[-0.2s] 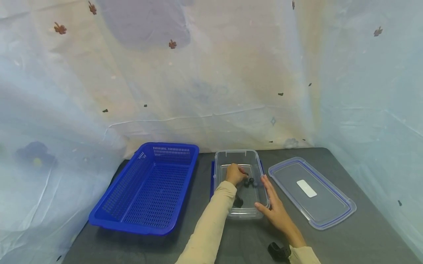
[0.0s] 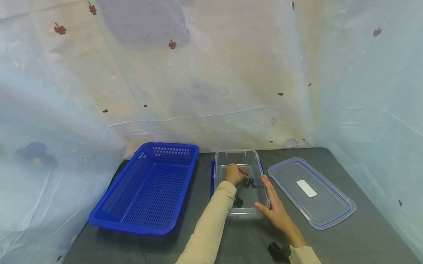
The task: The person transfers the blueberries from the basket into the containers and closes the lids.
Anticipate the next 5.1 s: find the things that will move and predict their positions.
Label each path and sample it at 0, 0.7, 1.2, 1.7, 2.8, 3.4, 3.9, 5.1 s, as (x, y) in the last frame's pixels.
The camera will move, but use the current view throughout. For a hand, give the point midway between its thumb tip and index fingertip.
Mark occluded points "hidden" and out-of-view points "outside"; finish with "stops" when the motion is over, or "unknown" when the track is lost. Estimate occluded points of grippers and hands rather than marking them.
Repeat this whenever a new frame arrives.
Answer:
clear plastic lid with blue seal: (311, 191) (311, 191) (311, 191) (311, 191) (311, 193) (310, 189) (314, 183) (282, 165)
left hand: (244, 177) (245, 168) (256, 152) (282, 166) (291, 196) (288, 193) (290, 186) (252, 160)
right hand: (257, 192) (258, 191) (286, 176) (323, 171) (333, 190) (334, 191) (339, 184) (307, 167)

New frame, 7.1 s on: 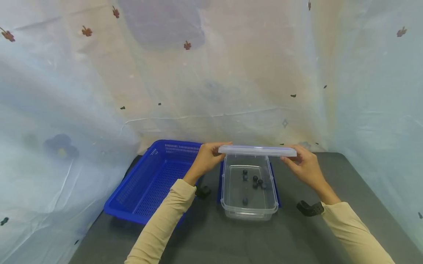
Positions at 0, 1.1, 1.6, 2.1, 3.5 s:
clear plastic lid with blue seal: (257, 150) (251, 177) (249, 178) stops
left hand: (227, 150) (229, 175) (226, 176) (225, 178) (222, 183)
right hand: (281, 154) (270, 172) (268, 173) (267, 175) (270, 182)

